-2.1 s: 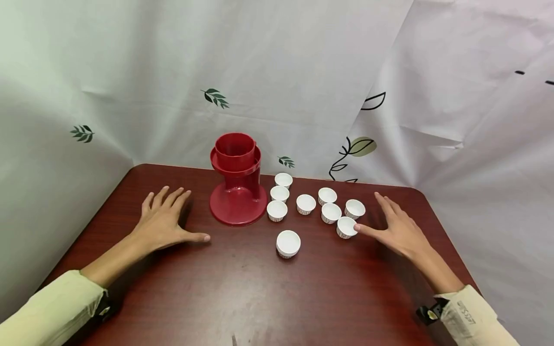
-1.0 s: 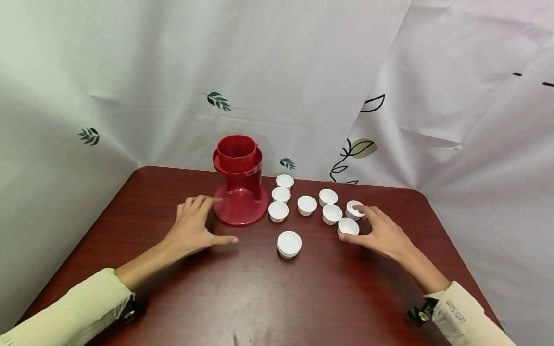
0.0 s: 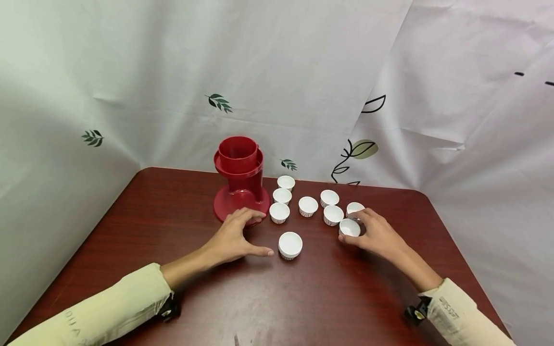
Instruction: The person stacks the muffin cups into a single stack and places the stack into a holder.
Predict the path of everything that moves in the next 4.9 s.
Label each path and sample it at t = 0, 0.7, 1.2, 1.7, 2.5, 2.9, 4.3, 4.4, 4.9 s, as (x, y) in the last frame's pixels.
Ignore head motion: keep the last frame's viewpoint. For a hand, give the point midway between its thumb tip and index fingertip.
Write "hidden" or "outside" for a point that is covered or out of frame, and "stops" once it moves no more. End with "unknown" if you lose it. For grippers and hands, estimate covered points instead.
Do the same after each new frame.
white paper muffin cup: (350, 229) (349, 229) (349, 230) (343, 234) (317, 226) (301, 230) (290, 241) stops
left hand: (264, 236) (286, 246) stops
right hand: (342, 229) (342, 229) (341, 230) (334, 237) (309, 229) (293, 234) (285, 245) stops

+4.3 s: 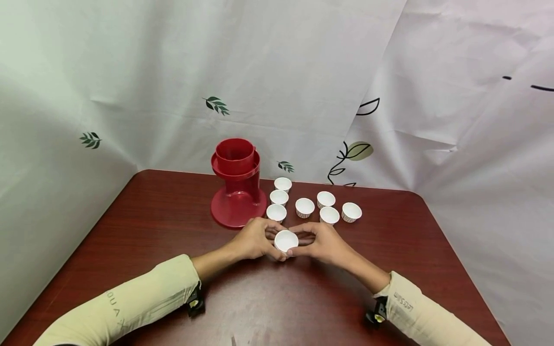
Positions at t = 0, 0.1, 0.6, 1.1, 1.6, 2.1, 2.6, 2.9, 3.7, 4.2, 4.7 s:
right hand: (282, 246) (282, 245) (282, 247) (283, 246) (292, 241) (321, 218) (339, 210) (346, 207) (348, 212) (348, 210) (351, 203)

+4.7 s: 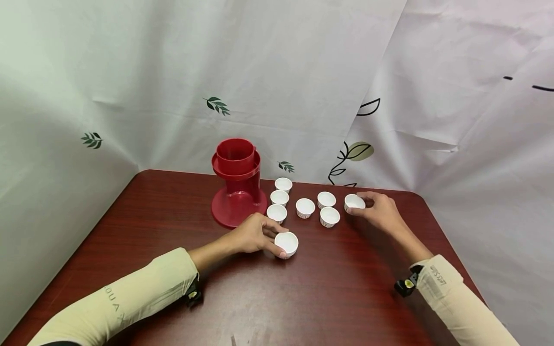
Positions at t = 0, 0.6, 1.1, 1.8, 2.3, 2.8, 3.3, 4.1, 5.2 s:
white paper muffin cup: (354, 204) (342, 201) (327, 207) (308, 220) (298, 228) (290, 236) (288, 240) stops
right hand: (351, 203) (339, 201) (322, 207) (302, 219) (291, 230) (284, 238) (282, 244) stops

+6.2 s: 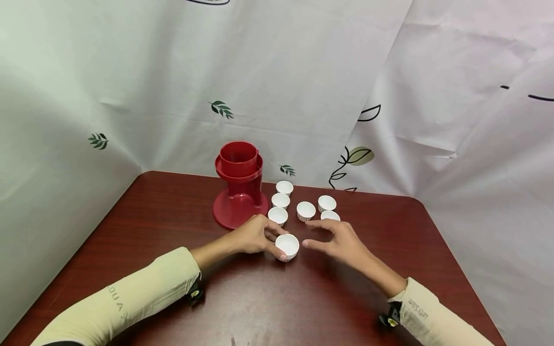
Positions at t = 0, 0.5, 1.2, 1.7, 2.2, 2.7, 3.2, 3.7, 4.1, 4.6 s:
right hand: (301, 236) (328, 215) (347, 215) (346, 222) (341, 225) (336, 225) (329, 222) (326, 223) (326, 223) (321, 225)

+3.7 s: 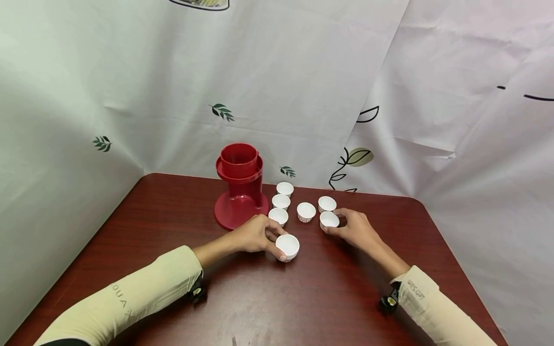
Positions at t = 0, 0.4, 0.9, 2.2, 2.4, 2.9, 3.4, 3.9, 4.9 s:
white paper muffin cup: (329, 221) (329, 222) (326, 223) (311, 227) (309, 227) (304, 230) (295, 233) (291, 239) (289, 243)
right hand: (326, 223) (326, 224) (321, 225) (307, 228) (306, 229) (300, 233) (290, 236) (285, 242) (283, 247)

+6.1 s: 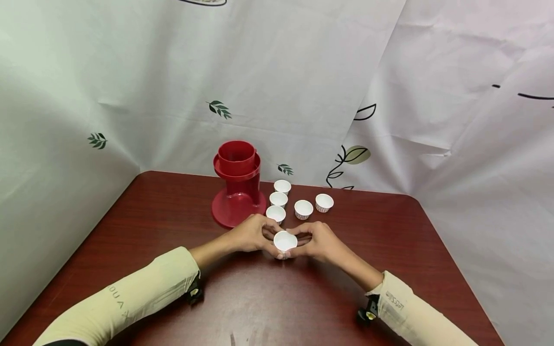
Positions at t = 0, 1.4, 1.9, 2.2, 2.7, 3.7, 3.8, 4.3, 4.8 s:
right hand: (281, 248) (300, 225) (306, 220) (309, 216) (314, 211) (325, 200) stops

